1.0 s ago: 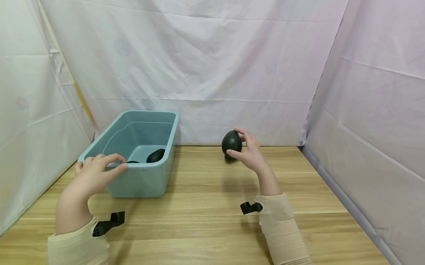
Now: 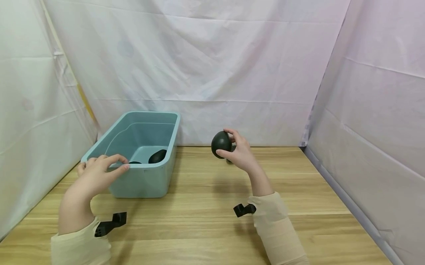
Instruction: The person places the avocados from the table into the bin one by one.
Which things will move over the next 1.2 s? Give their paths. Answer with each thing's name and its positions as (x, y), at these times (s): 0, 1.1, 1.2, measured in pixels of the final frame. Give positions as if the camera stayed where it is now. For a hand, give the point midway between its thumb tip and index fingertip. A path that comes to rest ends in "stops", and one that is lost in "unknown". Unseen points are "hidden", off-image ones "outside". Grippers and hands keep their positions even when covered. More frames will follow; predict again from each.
dark green avocado: (222, 144) (203, 138) (201, 137)
right hand: (220, 140) (201, 132) (200, 132)

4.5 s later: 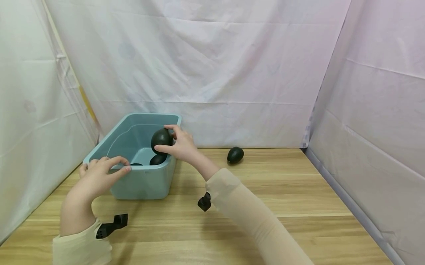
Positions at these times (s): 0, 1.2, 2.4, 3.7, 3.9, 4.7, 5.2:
dark green avocado: (162, 141) (158, 146) (153, 157) stops
right hand: (159, 136) (154, 142) (155, 140) (165, 137) (168, 136) (181, 134) (190, 134)

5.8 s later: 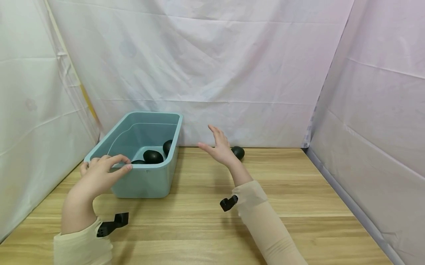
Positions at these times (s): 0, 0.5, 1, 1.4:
right hand: (203, 133) (212, 134) (219, 136) (224, 138)

